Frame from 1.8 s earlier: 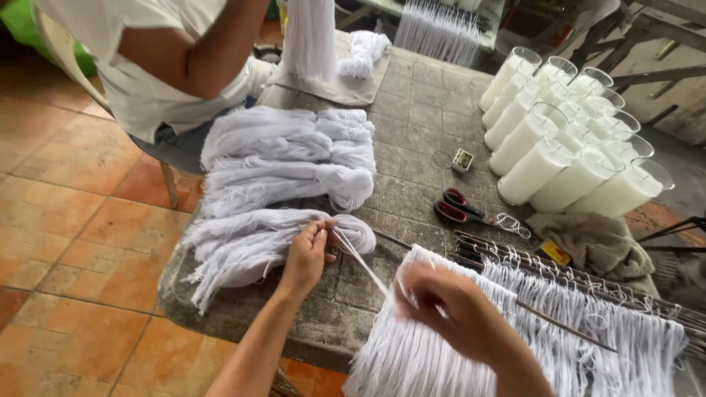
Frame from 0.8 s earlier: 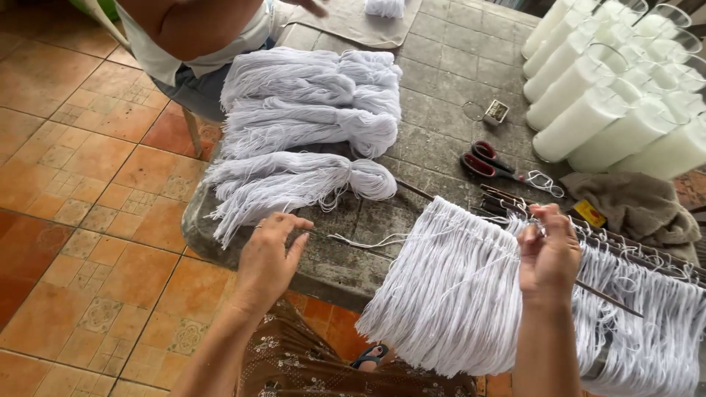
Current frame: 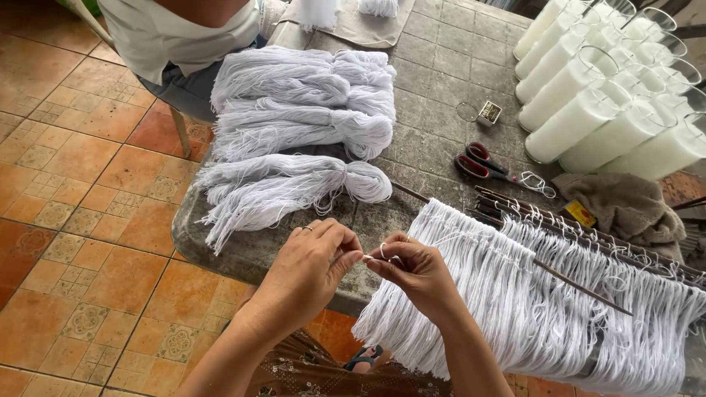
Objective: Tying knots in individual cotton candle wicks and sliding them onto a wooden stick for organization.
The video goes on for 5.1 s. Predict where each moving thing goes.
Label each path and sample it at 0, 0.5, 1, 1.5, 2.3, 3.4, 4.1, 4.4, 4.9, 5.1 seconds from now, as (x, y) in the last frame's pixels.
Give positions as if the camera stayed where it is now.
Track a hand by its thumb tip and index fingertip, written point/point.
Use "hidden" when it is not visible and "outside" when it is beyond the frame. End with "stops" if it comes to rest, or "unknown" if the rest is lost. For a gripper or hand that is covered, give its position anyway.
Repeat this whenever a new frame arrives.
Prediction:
white cotton wick: (367, 258) (381, 257) (383, 257) (381, 247) (371, 260) (381, 257) (409, 261) (407, 257) (393, 251) (402, 259)
left hand: (361, 256)/(355, 258) (376, 252)/(370, 254) (377, 251)/(370, 258) (391, 265)/(395, 225) (369, 230)/(370, 227) (400, 265)/(397, 262) (401, 262)/(406, 259) (401, 263)/(404, 259) (367, 239)/(374, 246) (382, 244)/(387, 252)
right hand: (371, 267)/(367, 261) (386, 266)/(384, 265) (388, 264)/(389, 265) (393, 259)/(391, 253) (505, 230)/(487, 228) (414, 271)/(412, 266) (411, 268)/(411, 267) (413, 253)/(411, 262) (417, 260)/(413, 267) (430, 256)/(412, 257)

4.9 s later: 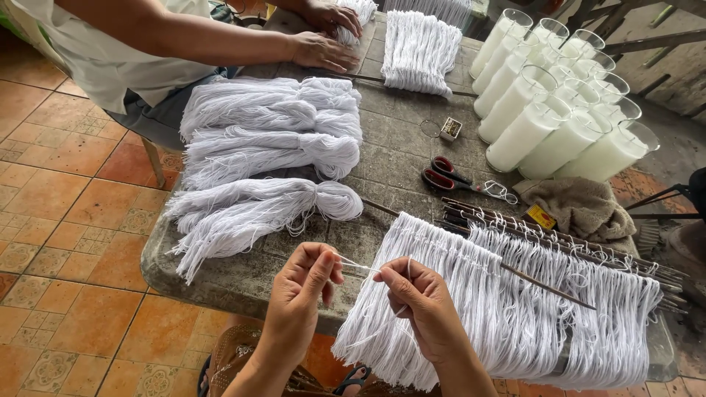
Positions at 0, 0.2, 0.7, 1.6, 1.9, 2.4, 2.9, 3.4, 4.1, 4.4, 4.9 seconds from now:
white cotton wick: (359, 268) (365, 275) (372, 264) (377, 266) (360, 247) (349, 245) (344, 240) (344, 238) (342, 238) hidden hidden
white cotton wick: hidden hidden hidden hidden hidden hidden hidden hidden (336, 202) (377, 259) (382, 253)
left hand: (331, 258)/(339, 265) (344, 262)/(350, 270) (362, 258)/(361, 252) (369, 278)/(365, 275) (328, 242)/(324, 235) (314, 205)/(320, 199) (323, 206)/(324, 192) (315, 200)/(316, 202) (302, 196)/(314, 192) (301, 201)/(312, 187) (346, 263)/(361, 240)
right hand: (383, 275)/(380, 283) (392, 270)/(376, 273) (363, 286)/(368, 284) (397, 246)/(376, 240) (422, 206)/(413, 217) (341, 201)/(340, 195) (338, 196)/(338, 195) (334, 189)/(333, 207) (354, 215)/(353, 214) (471, 315)/(477, 331) (445, 240)/(450, 224)

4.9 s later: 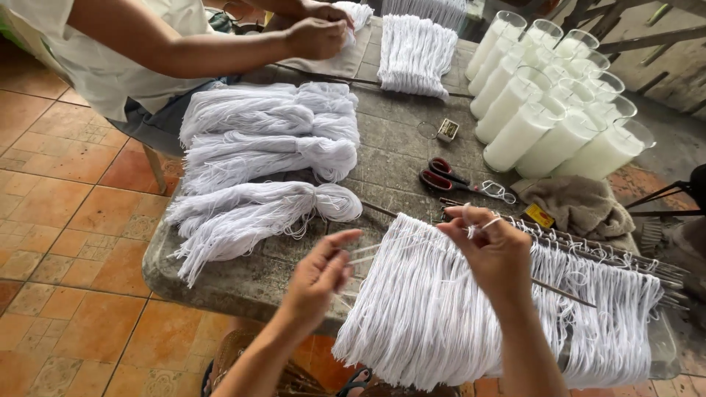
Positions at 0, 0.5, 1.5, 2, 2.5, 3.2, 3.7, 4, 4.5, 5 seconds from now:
white cotton wick: (381, 247) (352, 260) (320, 257) (384, 242) (414, 256) (372, 251) (361, 265) (351, 252) (331, 279) (346, 276)
left hand: (346, 258)/(360, 235) (269, 259)/(272, 254) (291, 256)/(284, 259) (343, 270)/(359, 277) (271, 240)/(277, 239) (291, 259)/(290, 263) (348, 255)/(347, 247) (338, 262)/(333, 255) (364, 277)/(375, 267) (378, 285)/(372, 263)
right hand: (442, 233)/(447, 217) (428, 236)/(432, 232) (352, 235)/(338, 232) (429, 225)/(433, 230) (481, 229)/(472, 225) (475, 239)/(468, 237) (392, 244)/(368, 225) (357, 259)/(359, 255) (372, 284)/(369, 279) (378, 261)/(383, 259)

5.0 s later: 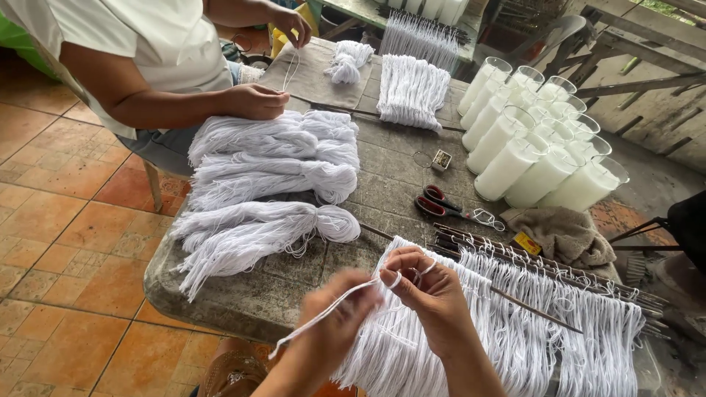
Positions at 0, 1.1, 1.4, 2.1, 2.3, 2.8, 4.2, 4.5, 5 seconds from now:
white cotton wick: (353, 291) (382, 283) (370, 275) (374, 255) (368, 247) (386, 283) (340, 322) (328, 306) hidden
white cotton wick: hidden hidden hidden hidden hidden hidden (321, 223) (325, 232) (370, 262)
left hand: (383, 300)/(378, 279) (377, 282)/(374, 280) (360, 270)/(363, 277) (362, 269)/(361, 280) (374, 278)/(366, 286) (373, 272)/(376, 258) (302, 218)/(308, 214) (299, 217)/(308, 217) (354, 272)/(375, 261)
right hand: (383, 277)/(387, 276) (385, 273)/(389, 283) (388, 279)/(378, 292) (394, 278)/(381, 274) (376, 287)/(373, 278) (398, 275)/(393, 284) (319, 246)/(324, 236) (352, 250)/(349, 250) (392, 253)/(397, 249)

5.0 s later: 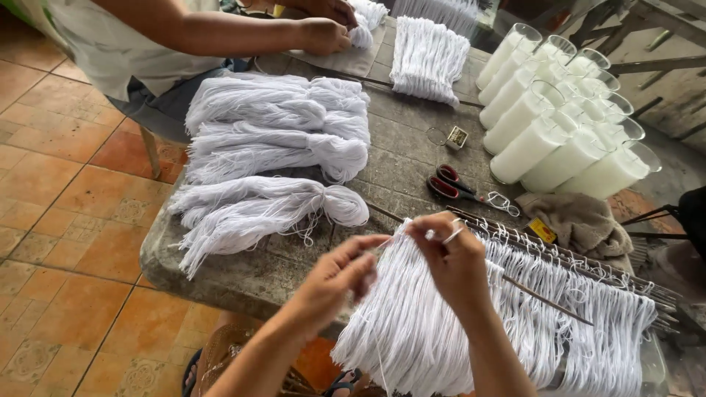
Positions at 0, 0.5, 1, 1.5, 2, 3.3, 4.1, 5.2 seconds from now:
white cotton wick: (384, 245) (363, 275) (335, 282) (319, 279) (293, 270) (301, 287) (387, 234) (371, 286)
left hand: (367, 255)/(389, 244) (288, 254)/(291, 248) (343, 321)/(332, 317) (292, 268)/(286, 264) (278, 272)/(277, 268) (294, 288)/(288, 290) (296, 251)/(294, 241) (396, 278)/(397, 270)
right hand: (408, 235)/(413, 232) (472, 224)/(469, 232) (421, 231)/(413, 245) (334, 272)/(323, 260) (301, 272)/(311, 270) (312, 287)/(300, 273) (495, 233)/(494, 229) (403, 279)/(407, 275)

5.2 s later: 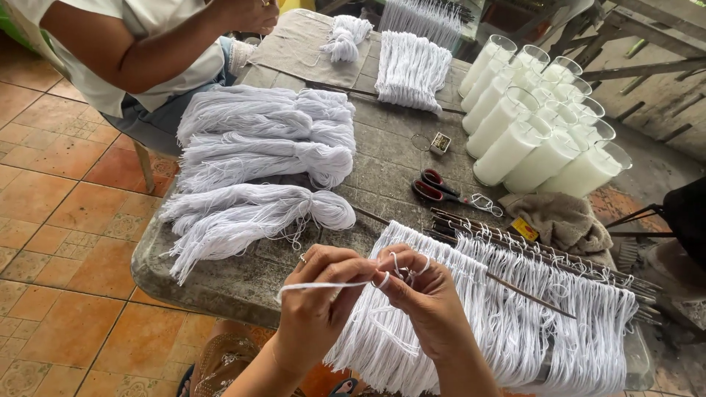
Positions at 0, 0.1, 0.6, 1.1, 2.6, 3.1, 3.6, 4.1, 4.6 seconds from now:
white cotton wick: (347, 285) (352, 273) (380, 269) (374, 268) (357, 268) (382, 262) (375, 270) (381, 268) (400, 261)
left hand: (369, 275)/(370, 267) (368, 281)/(368, 272) (372, 272)/(363, 276) (369, 270)/(366, 267) (342, 252)/(344, 249) (377, 275)/(374, 277) (349, 276)/(350, 282) (372, 277)/(373, 254) (382, 276)/(391, 269)
right hand: (379, 278)/(383, 274) (380, 274)/(382, 271) (379, 274)/(392, 264) (379, 271)/(392, 263) (375, 280)/(367, 283) (384, 267)/(368, 255) (396, 268)/(390, 268) (390, 273)/(382, 274) (417, 251)/(381, 246)

